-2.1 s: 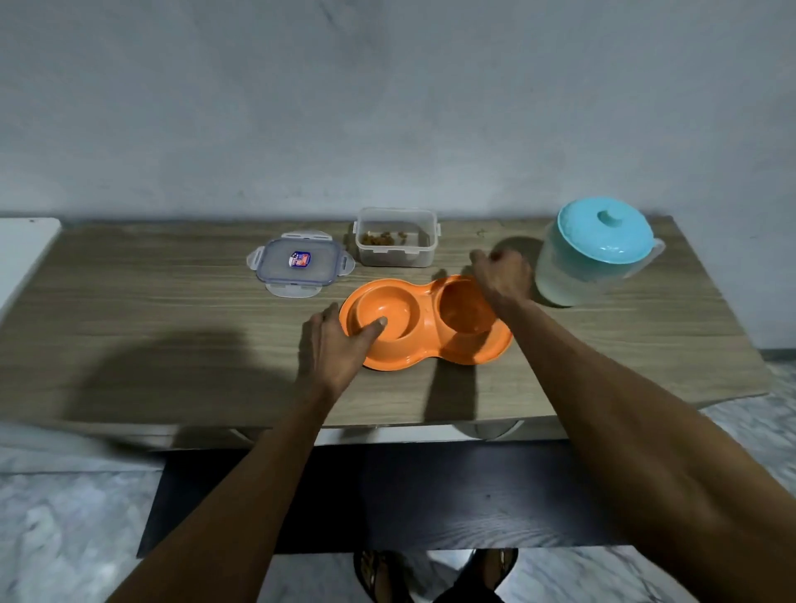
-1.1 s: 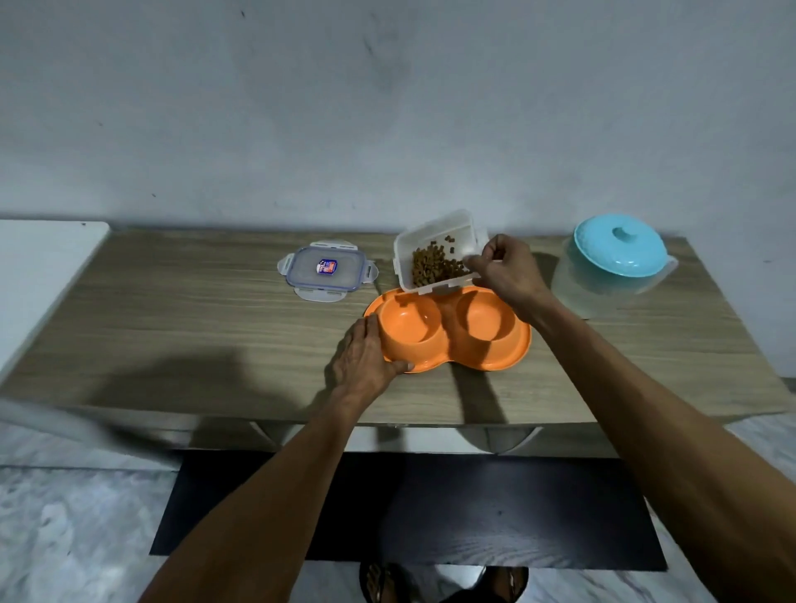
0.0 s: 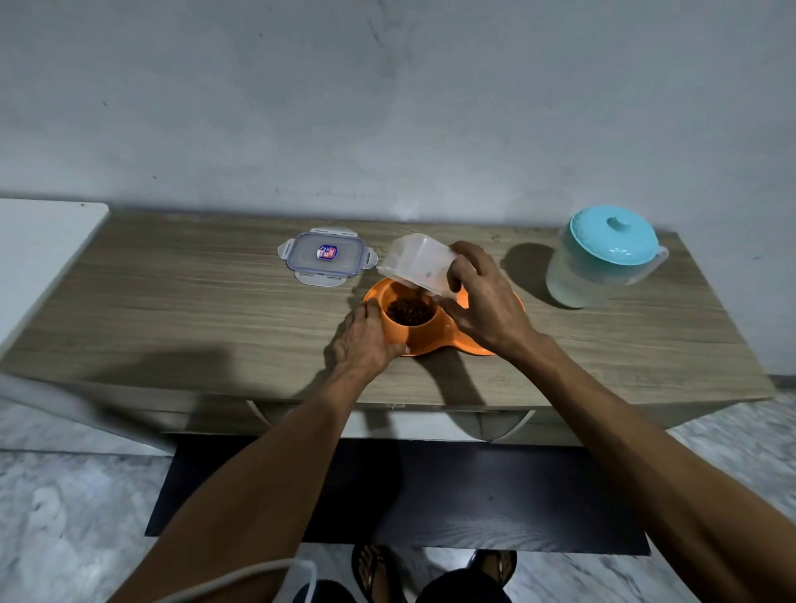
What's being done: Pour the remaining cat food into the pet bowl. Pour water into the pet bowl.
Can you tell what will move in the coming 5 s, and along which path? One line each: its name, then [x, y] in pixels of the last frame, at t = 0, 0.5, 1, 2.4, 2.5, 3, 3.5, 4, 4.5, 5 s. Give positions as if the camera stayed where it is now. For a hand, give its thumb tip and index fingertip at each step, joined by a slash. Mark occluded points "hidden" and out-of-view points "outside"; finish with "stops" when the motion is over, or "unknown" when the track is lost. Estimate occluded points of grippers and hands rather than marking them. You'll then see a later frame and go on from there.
clear plastic food box: [420, 264] [418, 264] [429, 227] [419, 239] stops
water pitcher with turquoise lid: [601, 256] [601, 256] [601, 256] [601, 256] [601, 256] [594, 253] [569, 261] [567, 257] [575, 254] [579, 250]
left hand: [410, 348]/[372, 297] [410, 349]/[373, 300] [409, 347]/[371, 295] [508, 331]/[456, 274] [505, 332]/[453, 278] stops
right hand: [440, 302]/[456, 289] [439, 301]/[454, 283] [455, 231]/[466, 236] [672, 290]/[656, 298] [686, 269]/[663, 274] [633, 237]/[636, 242] [607, 220]/[610, 235] [604, 214]/[619, 229] [613, 207]/[623, 226] [616, 205]/[630, 221]

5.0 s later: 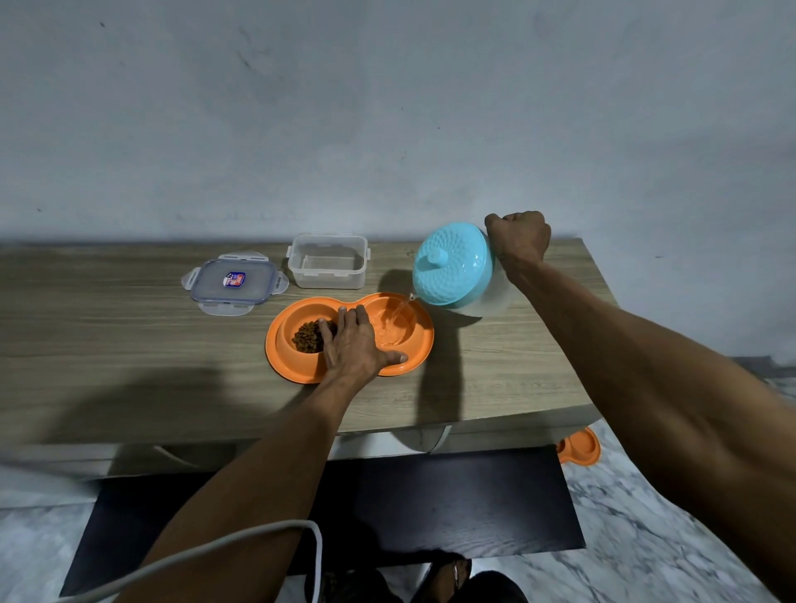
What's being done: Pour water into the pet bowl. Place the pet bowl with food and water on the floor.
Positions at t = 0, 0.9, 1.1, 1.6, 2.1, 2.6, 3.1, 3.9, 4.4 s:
orange double pet bowl: [351, 337] [351, 337] [351, 337] [351, 337] [351, 337] [351, 337] [355, 336] [388, 366] [588, 420]
left hand: [406, 354]/[357, 302] [406, 354]/[357, 302] [406, 355]/[357, 303] [406, 356]/[358, 302] [405, 353]/[356, 303] [406, 352]/[357, 303] [311, 319]/[274, 319] [336, 359]/[314, 367] [531, 409]/[493, 404]
right hand: [497, 223]/[506, 240] [496, 224]/[505, 241] [494, 226]/[506, 241] [491, 232]/[498, 245] [495, 248]/[497, 252] [510, 244]/[507, 255] [479, 318]/[484, 331] [455, 362]/[465, 384] [696, 439]/[690, 456]

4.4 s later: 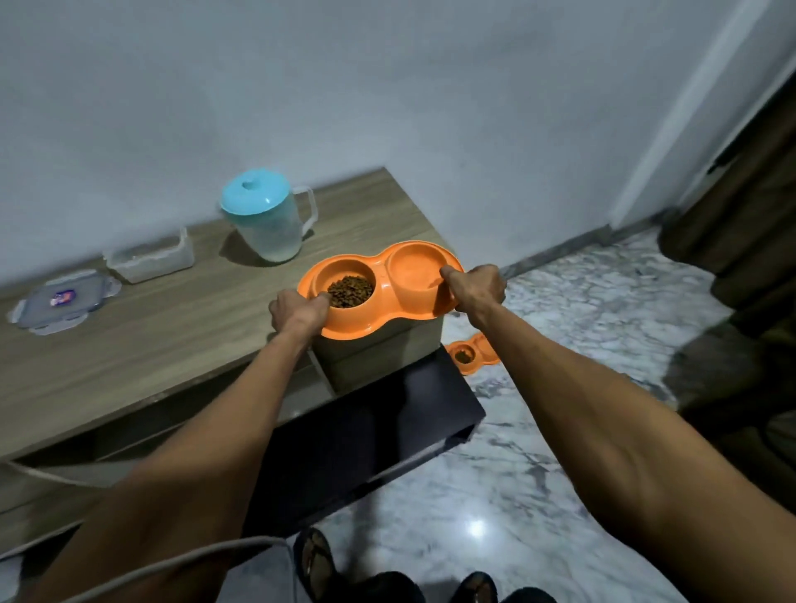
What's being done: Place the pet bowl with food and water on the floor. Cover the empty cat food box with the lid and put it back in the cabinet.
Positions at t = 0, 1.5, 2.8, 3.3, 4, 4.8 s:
orange double pet bowl: [381, 288] [598, 216] [541, 328] [549, 317] [623, 250] hidden
left hand: [326, 293]/[306, 304] [568, 227]/[558, 242] [522, 340]/[520, 342] [529, 322]/[520, 333] [527, 214]/[509, 233] [324, 293]/[294, 315]
right hand: [438, 265]/[455, 284] [628, 208]/[632, 215] [559, 322]/[565, 322] [563, 307]/[568, 311] [566, 201]/[575, 210] [374, 245]/[382, 256]

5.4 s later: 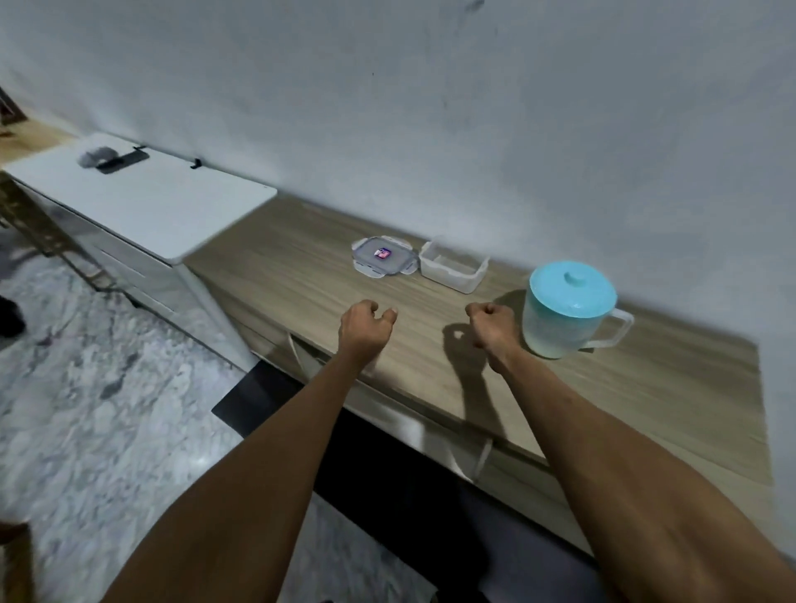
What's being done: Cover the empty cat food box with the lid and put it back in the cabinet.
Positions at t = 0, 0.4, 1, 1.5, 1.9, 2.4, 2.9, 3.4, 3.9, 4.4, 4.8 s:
clear clip lid with blue rim and label: [383, 255] [383, 255] [383, 254] [386, 255] [384, 223] [453, 243] [463, 254] [457, 253] stops
left hand: [393, 310]/[375, 311] [372, 255]/[363, 265] [373, 256]/[369, 244] [377, 258]/[374, 236] [365, 204]/[367, 205] [433, 221]/[436, 222] [446, 229]/[448, 232] [442, 239]/[435, 224] [430, 259]/[439, 242] stops
right hand: [467, 305]/[463, 312] [476, 266]/[470, 272] [478, 266]/[479, 275] [479, 265]/[482, 273] [476, 262]/[477, 272] [476, 266]/[477, 270] [483, 265]/[488, 265] [475, 260]/[508, 262] [436, 281]/[462, 230] stops

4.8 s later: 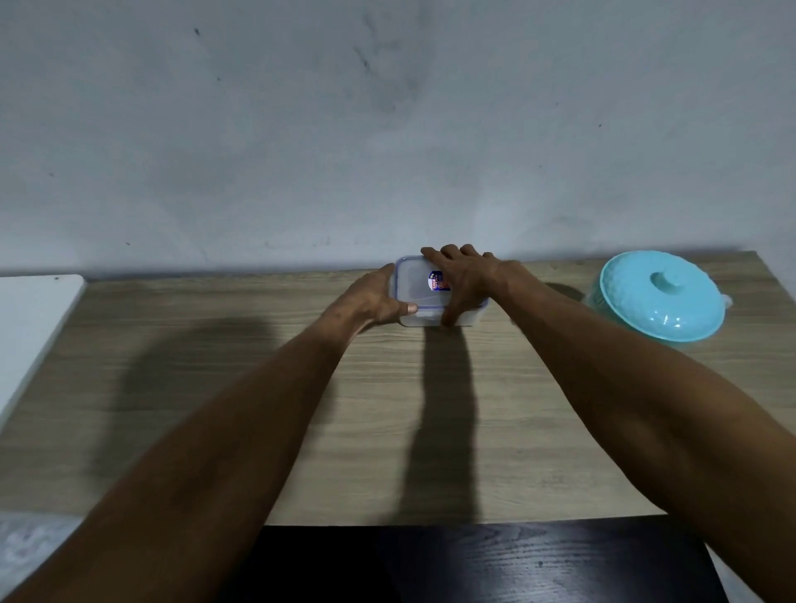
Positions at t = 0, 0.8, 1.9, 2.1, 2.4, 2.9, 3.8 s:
clear plastic food box: [438, 298] [440, 297] [438, 304] [430, 317] [436, 389] outside [346, 478]
clear clip lid with blue rim and label: [438, 281] [440, 282] [439, 292] [430, 305] [435, 375] outside [343, 468]
left hand: [423, 311]/[404, 275] [425, 314]/[405, 275] [406, 317]/[405, 306] [392, 326]/[394, 324] [383, 406]/[388, 413] outside [312, 491]/[303, 470]
right hand: [444, 329]/[425, 250] [471, 280]/[482, 294] [474, 290]/[477, 307] [472, 305]/[472, 321] [492, 376]/[492, 385] outside [374, 481]/[384, 472]

